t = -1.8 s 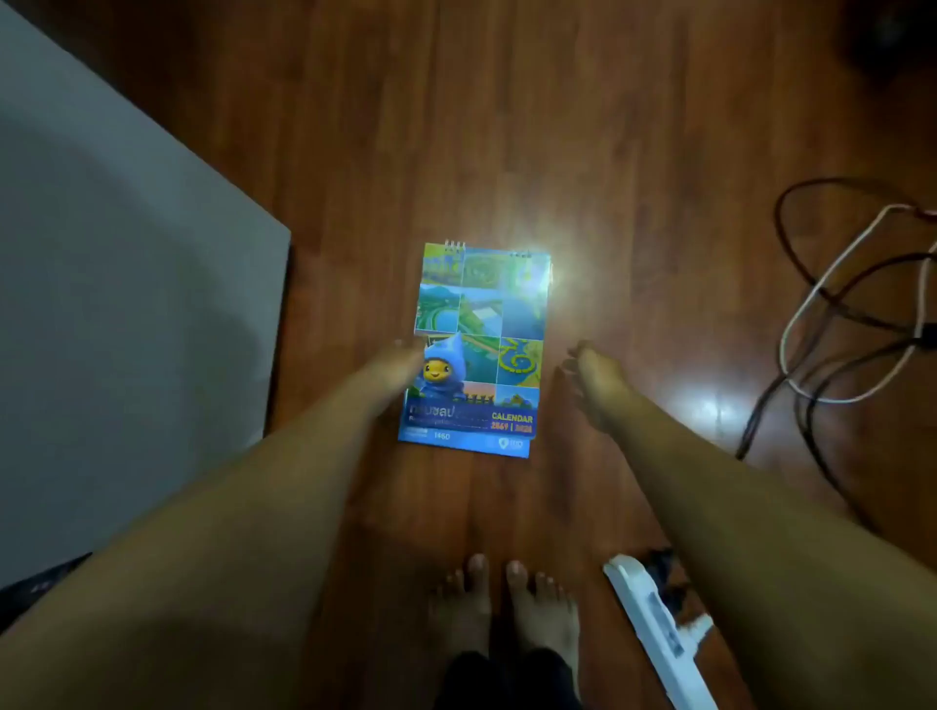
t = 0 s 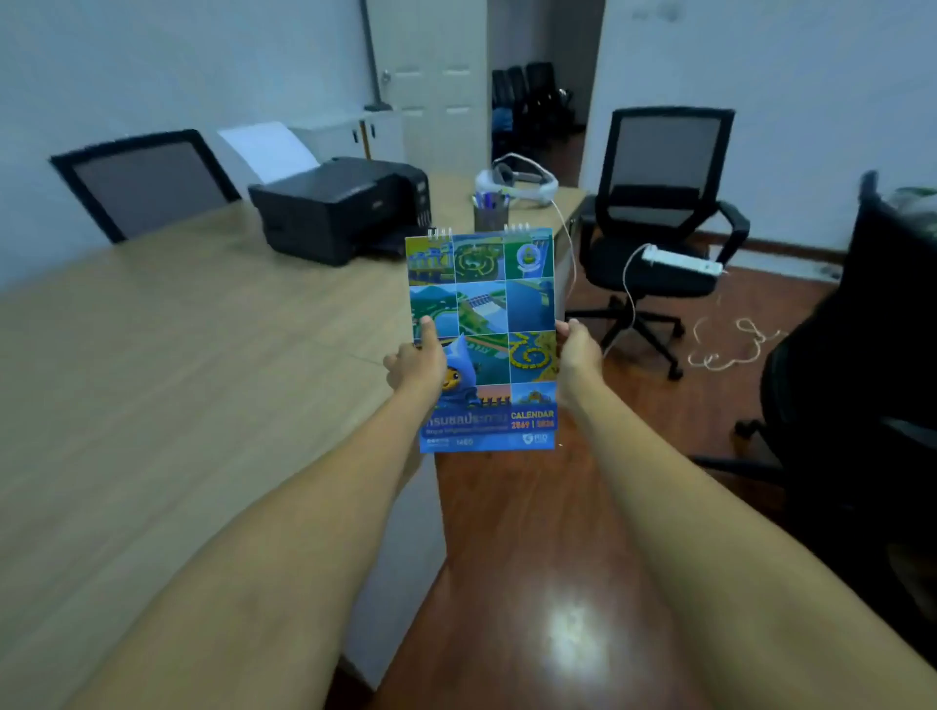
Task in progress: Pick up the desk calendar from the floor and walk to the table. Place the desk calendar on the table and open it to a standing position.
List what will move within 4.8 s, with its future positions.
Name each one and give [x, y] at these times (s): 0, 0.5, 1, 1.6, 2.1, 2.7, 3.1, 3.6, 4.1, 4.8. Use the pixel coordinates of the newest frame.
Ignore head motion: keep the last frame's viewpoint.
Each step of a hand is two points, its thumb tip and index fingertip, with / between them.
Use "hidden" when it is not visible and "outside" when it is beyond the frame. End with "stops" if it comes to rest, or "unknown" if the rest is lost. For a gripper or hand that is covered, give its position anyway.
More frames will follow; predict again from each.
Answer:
blue spiral-bound desk calendar: [485, 340] [146, 341] outside outside outside outside outside outside outside outside
left hand: [420, 319]/[408, 352] outside/[21, 390] outside outside outside outside outside outside outside outside
right hand: [571, 327]/[544, 324] [221, 306]/[191, 306] outside outside outside outside outside outside outside outside

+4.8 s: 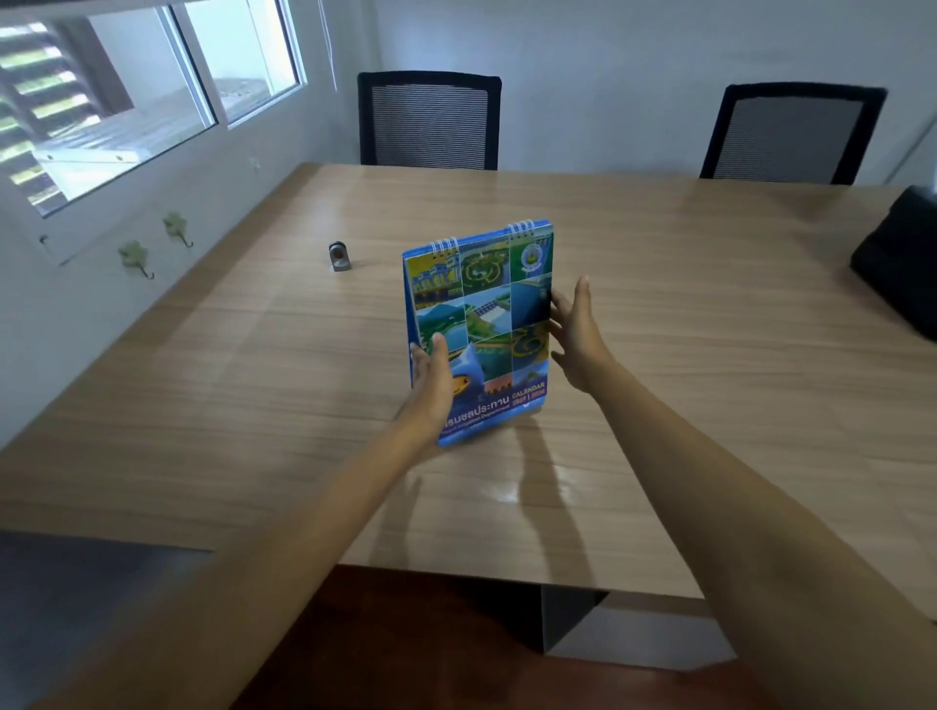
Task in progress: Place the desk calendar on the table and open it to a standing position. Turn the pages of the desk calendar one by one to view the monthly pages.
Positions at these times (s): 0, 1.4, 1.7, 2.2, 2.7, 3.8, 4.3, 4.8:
blue spiral-bound desk calendar: [482, 331] [469, 353] [468, 357] [468, 354] [463, 341] [470, 329] [465, 347] [464, 331]
left hand: [440, 323]/[418, 335] [384, 311]/[387, 308] [385, 312]/[377, 310] [415, 293]/[407, 313] [353, 194]/[381, 252] [381, 242]/[422, 259] [375, 209]/[404, 269] [374, 127]/[411, 169]
right hand: [584, 278]/[540, 287] [543, 320]/[555, 320] [550, 321]/[560, 320] [552, 315]/[548, 326] [606, 214]/[541, 280] [588, 252]/[557, 280] [598, 233]/[521, 276] [591, 157]/[541, 176]

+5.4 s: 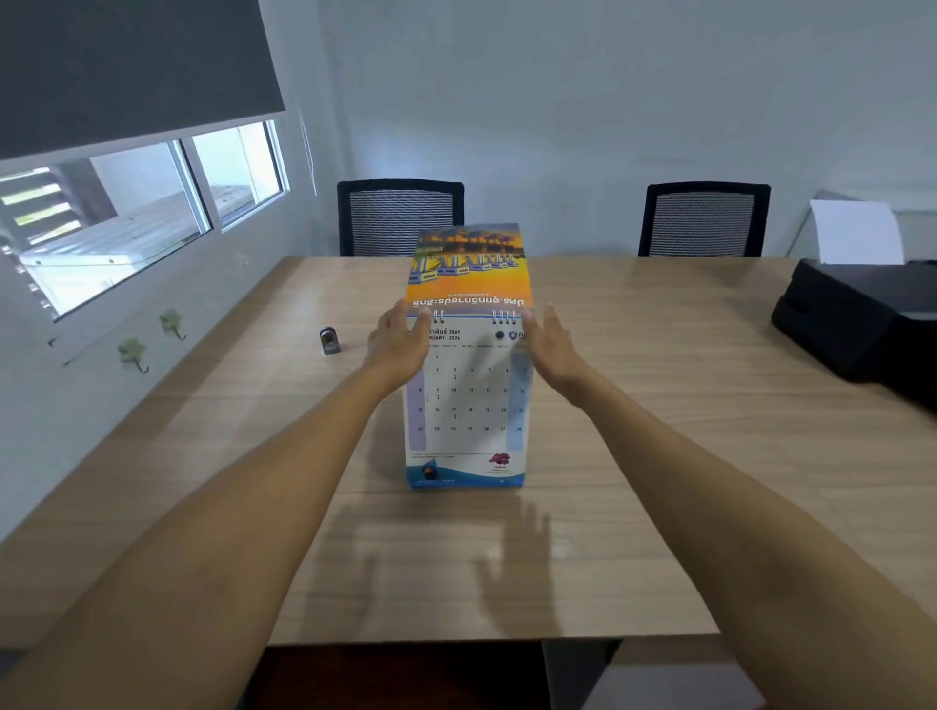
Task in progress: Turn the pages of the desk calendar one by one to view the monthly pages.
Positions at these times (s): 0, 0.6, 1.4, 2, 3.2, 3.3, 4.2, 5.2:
left hand: [425, 301]/[407, 299] [402, 329]/[423, 346] [395, 319]/[412, 343] [364, 268]/[402, 288] [378, 324]/[432, 341] [382, 322]/[434, 338] [407, 273]/[421, 308] [447, 324]/[413, 298]
right hand: [525, 311]/[541, 305] [536, 328]/[519, 351] [550, 336]/[521, 366] [569, 280]/[544, 276] [539, 336]/[512, 354] [540, 336]/[512, 352] [526, 293]/[512, 283] [493, 332]/[525, 301]

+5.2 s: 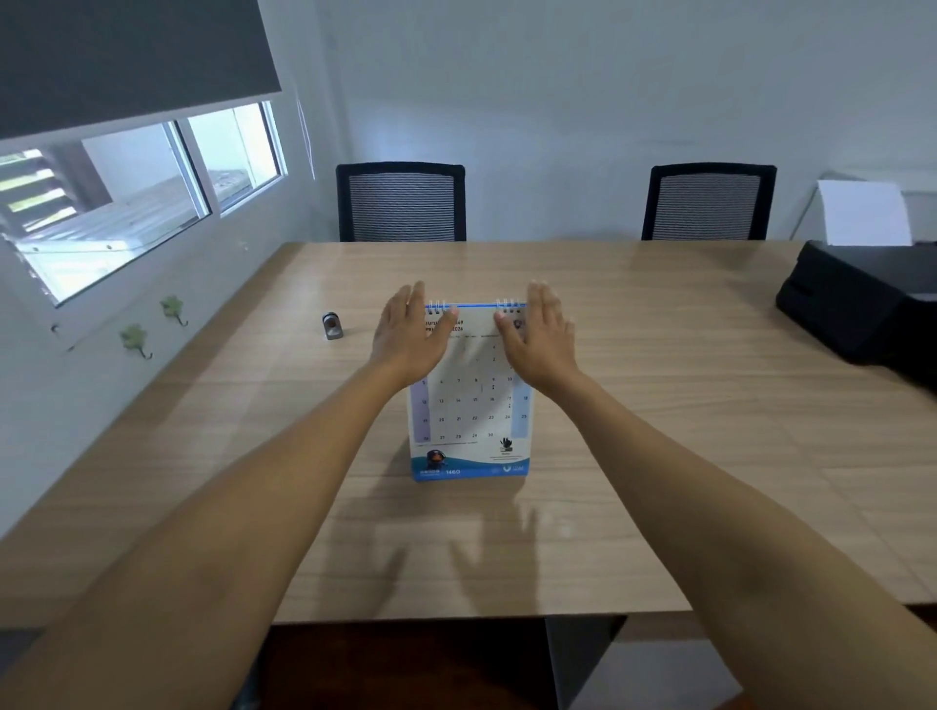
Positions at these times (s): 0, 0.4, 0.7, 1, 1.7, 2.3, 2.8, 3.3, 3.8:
left hand: [454, 306]/[419, 280] [380, 309]/[424, 330] [380, 297]/[419, 335] [382, 288]/[406, 331] [348, 250]/[405, 295] [441, 316]/[432, 292] [371, 294]/[418, 334] [386, 281]/[419, 341] [395, 254]/[434, 289]
right hand: [500, 314]/[532, 282] [551, 311]/[526, 337] [542, 303]/[523, 329] [544, 305]/[538, 330] [588, 256]/[557, 271] [501, 315]/[514, 290] [544, 300]/[515, 328] [555, 300]/[536, 326] [552, 277]/[533, 277]

